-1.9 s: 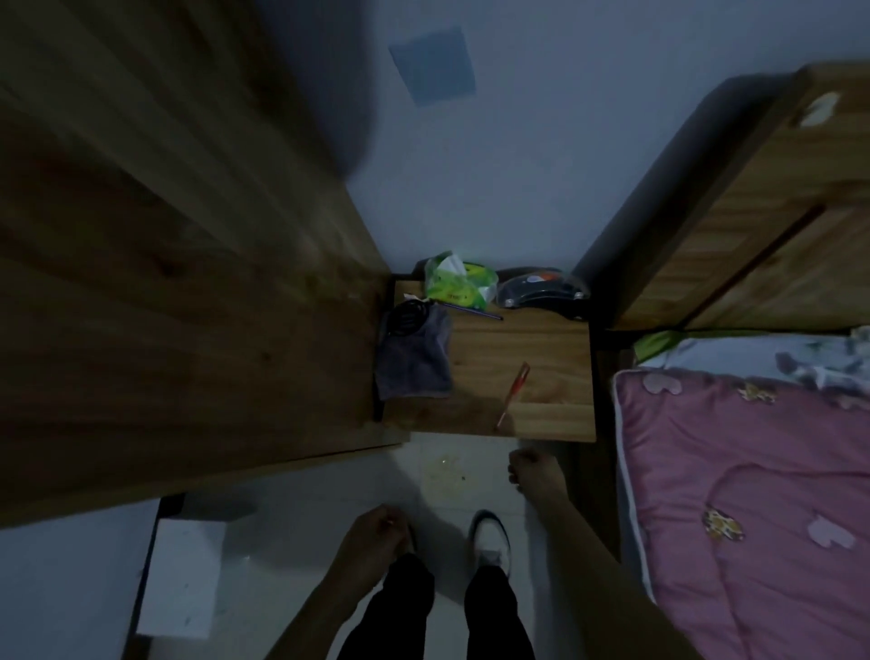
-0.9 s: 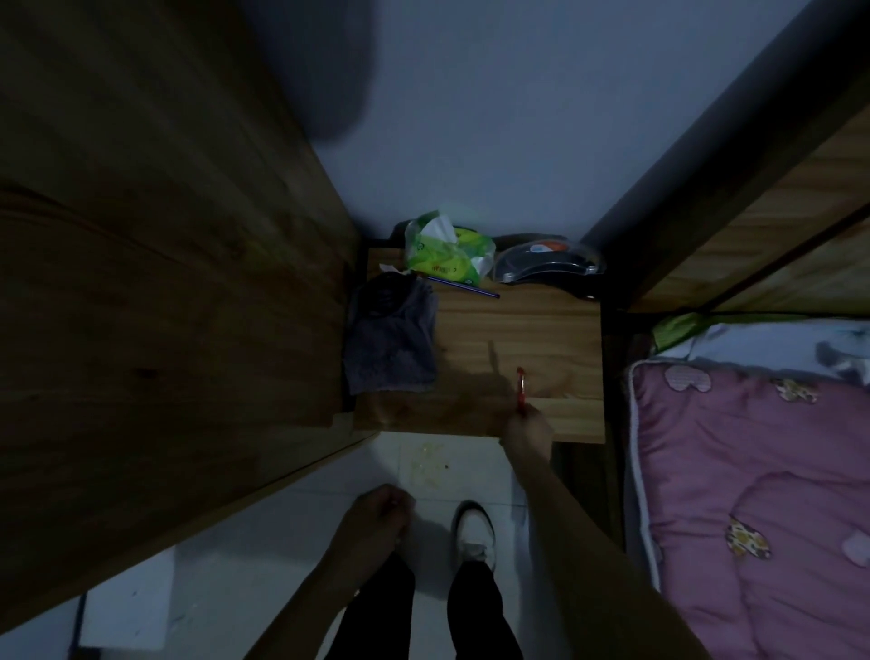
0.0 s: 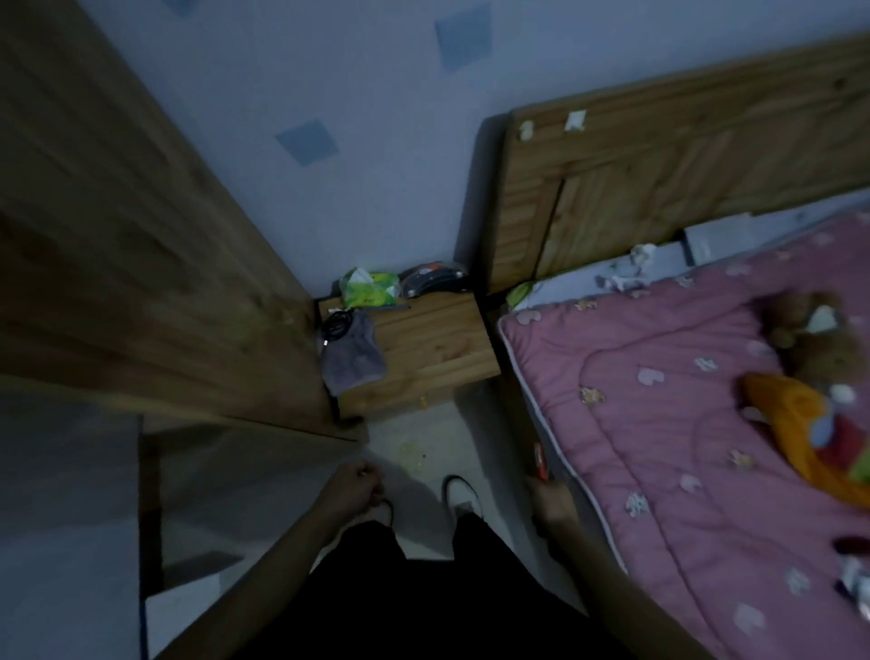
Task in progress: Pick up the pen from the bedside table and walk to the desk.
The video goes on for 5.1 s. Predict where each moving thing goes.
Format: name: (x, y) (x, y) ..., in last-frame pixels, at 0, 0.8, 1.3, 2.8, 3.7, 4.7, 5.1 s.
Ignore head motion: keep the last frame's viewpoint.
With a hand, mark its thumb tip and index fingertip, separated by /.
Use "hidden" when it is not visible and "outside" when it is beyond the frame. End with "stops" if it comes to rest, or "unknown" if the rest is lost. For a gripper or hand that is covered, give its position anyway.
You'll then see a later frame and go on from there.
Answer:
red pen: (541, 464) outside outside outside hidden hidden hidden
left hand: (378, 471)/(384, 483) (380, 524)/(375, 536) outside outside outside unknown
right hand: (529, 482)/(526, 502) outside outside outside unknown

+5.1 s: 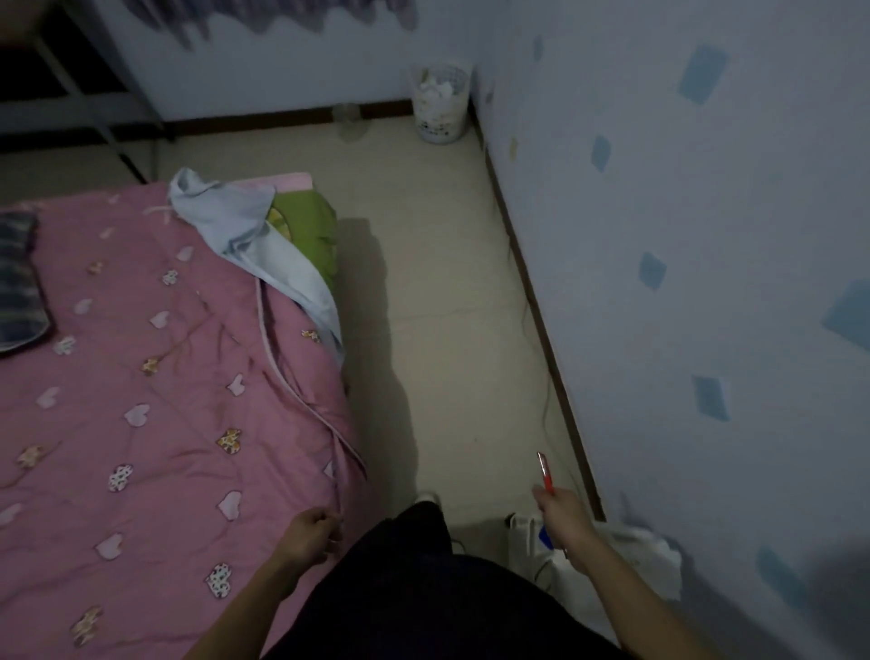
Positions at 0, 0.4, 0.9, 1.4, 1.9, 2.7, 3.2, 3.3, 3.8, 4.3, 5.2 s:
red pen: (546, 478) (519, 359) (526, 288) (478, 177) (425, 105) (402, 47) (335, 11) (317, 4) outside outside outside
left hand: (334, 522)/(342, 532) (343, 402)/(351, 407) (368, 258)/(373, 258) (351, 202)/(356, 201) (334, 159)/(339, 156) (301, 56)/(304, 54) (258, 33)/(263, 35) (248, 32)/(253, 34) (207, 39)/(213, 39) (148, 5)/(153, 6) (70, 21)/(75, 20)
right hand: (537, 488)/(538, 510) (510, 371)/(512, 385) (517, 298)/(517, 302) (475, 189)/(477, 191) (425, 115)/(427, 115) (401, 56)/(403, 56) (337, 18)/(341, 17) (320, 10)/(324, 9) outside outside outside

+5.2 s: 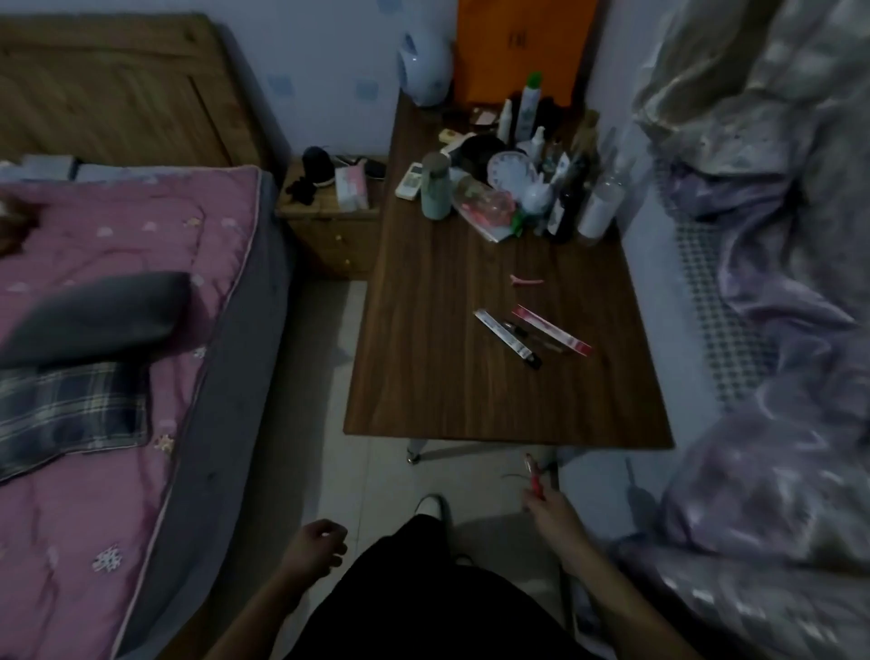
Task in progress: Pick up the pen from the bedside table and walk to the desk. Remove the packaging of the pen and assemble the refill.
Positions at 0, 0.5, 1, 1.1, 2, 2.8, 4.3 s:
red pen: (534, 480) (491, 377) (472, 324) (467, 326) (448, 353) (452, 339) (411, 357)
left hand: (341, 534)/(344, 545) (366, 421)/(369, 430) (454, 360)/(455, 372) (455, 354)/(458, 367) (446, 352)/(432, 379) (447, 334)/(431, 357) (412, 349)/(407, 370)
right hand: (523, 498)/(523, 516) (482, 385)/(476, 395) (458, 328)/(453, 340) (453, 331)/(450, 345) (447, 322)/(445, 346) (456, 309)/(453, 333) (531, 282)/(523, 295)

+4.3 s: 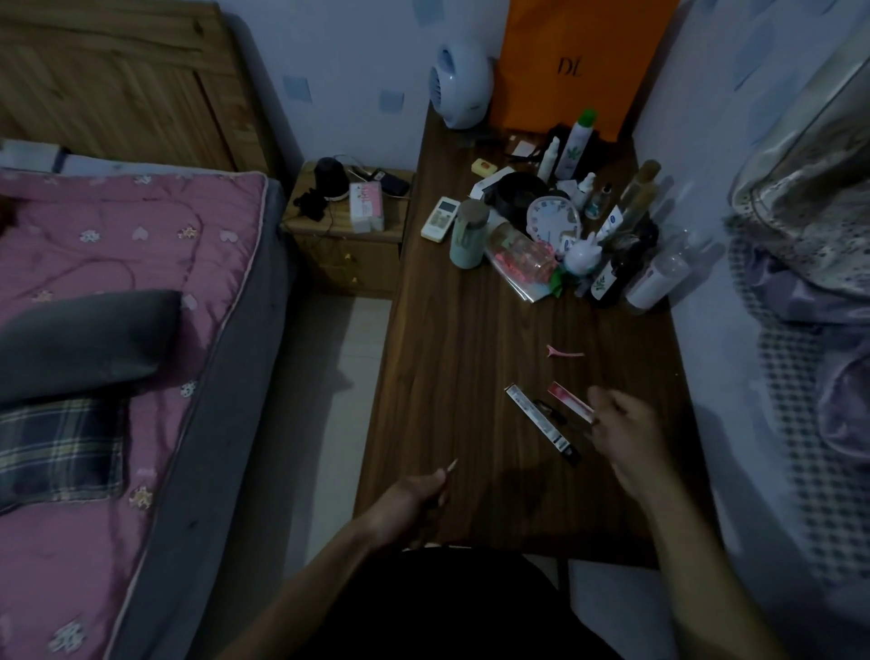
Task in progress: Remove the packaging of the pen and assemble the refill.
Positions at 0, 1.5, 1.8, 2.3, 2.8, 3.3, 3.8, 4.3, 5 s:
red pen: (443, 480) (458, 475) (464, 477) (471, 487) stops
left hand: (444, 468)/(438, 500) (471, 474)/(465, 507) (475, 469)/(460, 501) (482, 490)/(471, 512) (484, 483)/(470, 510) (487, 476)/(475, 511) (483, 486)/(469, 511) stops
right hand: (590, 392)/(579, 406) (485, 459)/(489, 464) (467, 458)/(476, 461) (476, 473)/(476, 475) (479, 466)/(485, 469) (478, 468)/(479, 467) stops

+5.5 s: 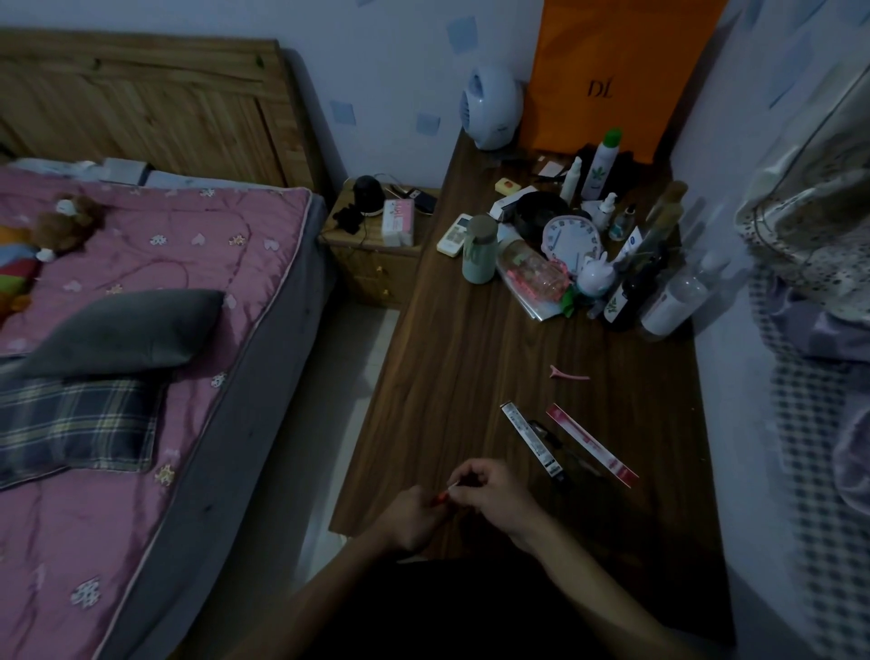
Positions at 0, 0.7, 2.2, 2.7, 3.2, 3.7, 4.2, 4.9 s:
red pen: (442, 498) (435, 499) (450, 495) (439, 500) (438, 493) (421, 484) (407, 462) (410, 478)
thin pen refill: hidden hidden hidden (459, 478) (467, 461) (469, 457) (470, 454) (465, 473)
left hand: (456, 500)/(427, 531) (448, 499)/(423, 536) (462, 496)/(441, 531) (449, 501)/(425, 531) (448, 496)/(424, 524) (440, 472)/(429, 513) (419, 443)/(420, 471) (422, 473)/(410, 468)
right hand: (451, 494)/(449, 487) (486, 477)/(485, 471) (463, 480)/(459, 479) (471, 452)/(462, 457) (474, 444)/(461, 444) (506, 422)/(493, 433) (462, 448)/(464, 456) (455, 466)/(467, 470)

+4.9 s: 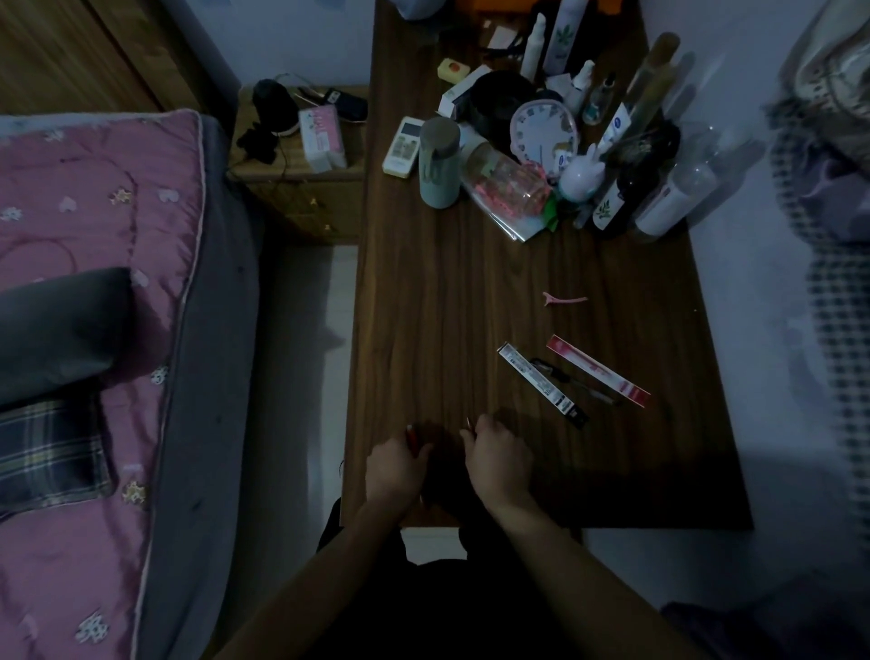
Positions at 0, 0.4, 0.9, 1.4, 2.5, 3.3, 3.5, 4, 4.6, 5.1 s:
red pen: (415, 449) (424, 472) (428, 472) hidden (445, 457) hidden hidden hidden hidden hidden
red refill package: (598, 370) (598, 370) (598, 370) (591, 364) (543, 432) (526, 432) (520, 427) (517, 474) (539, 444) (520, 446)
thin pen refill: (470, 427) (470, 429) (479, 476) stops
left hand: (427, 443)/(412, 439) (431, 442)/(419, 435) (433, 432)/(432, 450) (481, 425)/(482, 432) (526, 399)/(539, 399) (504, 399)/(498, 375) (500, 392)/(504, 368) (506, 392)/(528, 407) (553, 440)/(551, 463) (538, 450)/(540, 433)
right hand: (462, 427)/(474, 427) (463, 432)/(472, 432) (562, 411)/(562, 411) (610, 377)/(612, 370) (554, 454)/(556, 452) (535, 475)/(552, 484) (533, 477)/(547, 483) (532, 497)/(538, 492) (563, 436)/(549, 436) (578, 437)/(577, 431)

